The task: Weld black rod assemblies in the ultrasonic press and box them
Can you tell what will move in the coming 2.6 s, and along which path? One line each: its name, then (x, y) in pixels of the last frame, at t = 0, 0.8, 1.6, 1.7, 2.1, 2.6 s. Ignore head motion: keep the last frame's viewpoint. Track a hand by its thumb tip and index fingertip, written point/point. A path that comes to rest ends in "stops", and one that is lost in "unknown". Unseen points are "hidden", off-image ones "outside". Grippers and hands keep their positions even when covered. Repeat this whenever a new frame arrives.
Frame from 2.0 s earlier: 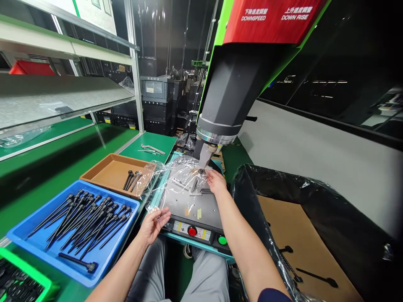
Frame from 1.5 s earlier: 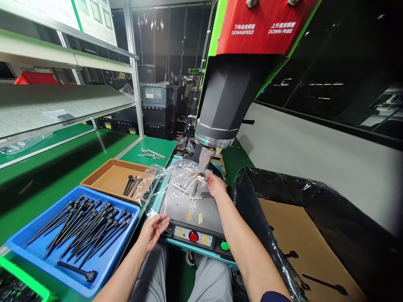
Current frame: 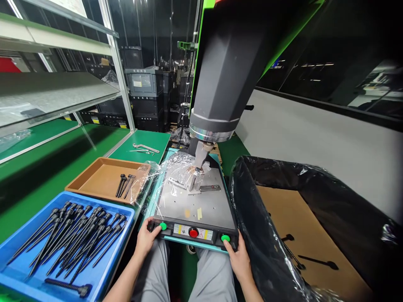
clear plastic film sheet: (169, 180) (169, 180) (168, 188) stops
black rod with round head: (195, 178) (195, 178) (195, 178) (195, 178) (195, 176) (211, 201)
left hand: (161, 226)/(155, 218) (159, 218)/(155, 210) (164, 217)/(164, 209) (164, 215)/(165, 208) (164, 211)/(165, 204) (171, 218)/(171, 219)
right hand: (226, 239)/(237, 229) (233, 236)/(236, 228) (197, 190)/(197, 185) (199, 183)/(200, 178) (195, 168)/(196, 168) (223, 188)/(221, 188)

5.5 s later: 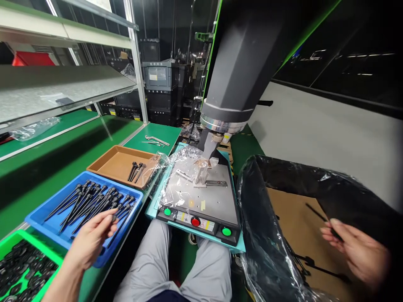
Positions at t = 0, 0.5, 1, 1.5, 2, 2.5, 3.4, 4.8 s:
clear plastic film sheet: (176, 174) (176, 174) (176, 174) (176, 174) (176, 174) (176, 174) (181, 184) (181, 182)
black rod with round head: (323, 220) (215, 250) (192, 233) (194, 229) (197, 226) (223, 218) (206, 171) (201, 171)
small black plastic cap: (115, 217) (187, 219) (191, 229) (193, 225) (198, 222) (222, 202) hidden hidden
left hand: (124, 214)/(124, 210) (187, 224)/(188, 214) (190, 235)/(192, 225) (193, 230)/(192, 221) (198, 234)/(200, 216) (162, 204)/(156, 201) (162, 200)/(159, 203) (166, 202)/(163, 207)
right hand: (319, 217)/(323, 222) (216, 249)/(212, 242) (193, 234)/(185, 226) (195, 230)/(189, 221) (196, 227)/(193, 220) (223, 203)/(220, 200) (207, 170)/(208, 164) (204, 160)/(205, 160)

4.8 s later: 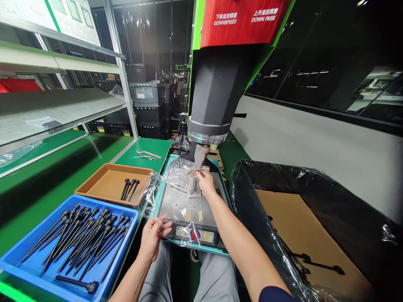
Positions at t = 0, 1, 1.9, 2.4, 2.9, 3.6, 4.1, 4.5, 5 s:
clear plastic film sheet: (176, 195) (175, 197) (172, 187) (173, 185) (171, 181) (171, 181) (171, 181) (171, 181) (172, 190)
left hand: (163, 218)/(160, 224) (162, 220)/(159, 227) (159, 220)/(157, 223) (160, 222)/(158, 224) (158, 233)/(151, 224) (163, 229)/(156, 221) (163, 227)/(158, 217) (154, 218)/(156, 213) (170, 219)/(169, 215)
right hand: (196, 171)/(197, 170) (208, 166)/(209, 167) (206, 166)/(206, 169) (213, 165)/(210, 170) (228, 226)/(232, 218) (227, 239)/(238, 227) (227, 238)/(238, 227) (228, 238)/(237, 226) (205, 221)/(202, 217)

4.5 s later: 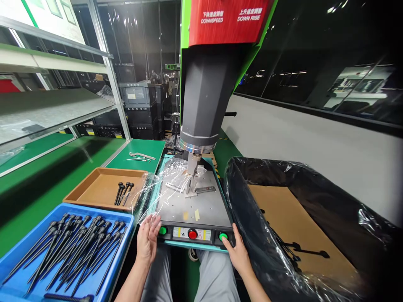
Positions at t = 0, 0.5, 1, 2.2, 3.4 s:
clear plastic film sheet: (165, 185) (168, 192) stops
black rod with round head: (190, 184) (190, 184) (190, 181) (204, 218) (156, 242)
left hand: (150, 221)/(153, 216) (167, 221)/(166, 217) (167, 213)/(168, 208) (184, 244)/(181, 231) (155, 249)/(152, 245)
right hand: (225, 236)/(233, 223) (202, 220)/(198, 217) (192, 175)/(196, 170) (210, 213)/(211, 205) (162, 230)/(164, 224)

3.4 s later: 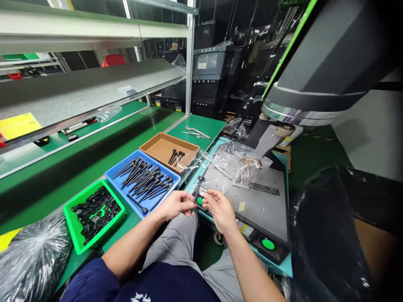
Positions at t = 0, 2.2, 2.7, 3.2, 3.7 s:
small black plastic cap: hidden (103, 198) (127, 175) (237, 199) (254, 230)
left hand: (197, 204)/(194, 202) (106, 199)/(107, 200) (128, 172)/(129, 173) (235, 203)/(236, 194) (255, 238)/(259, 226)

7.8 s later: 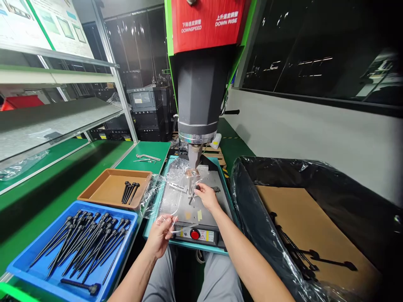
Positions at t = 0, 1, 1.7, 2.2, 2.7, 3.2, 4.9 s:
clear plastic film sheet: (170, 196) (171, 192) (172, 191) (170, 184) (168, 179) stops
black rod with round head: (193, 194) (192, 180) (192, 181) (192, 180) (192, 180) (192, 180) hidden
right hand: (193, 189)/(195, 184) (190, 174)/(193, 170) (196, 171)/(196, 170) (201, 163)/(203, 164) (205, 165)/(208, 165) (205, 165)/(206, 164) unknown

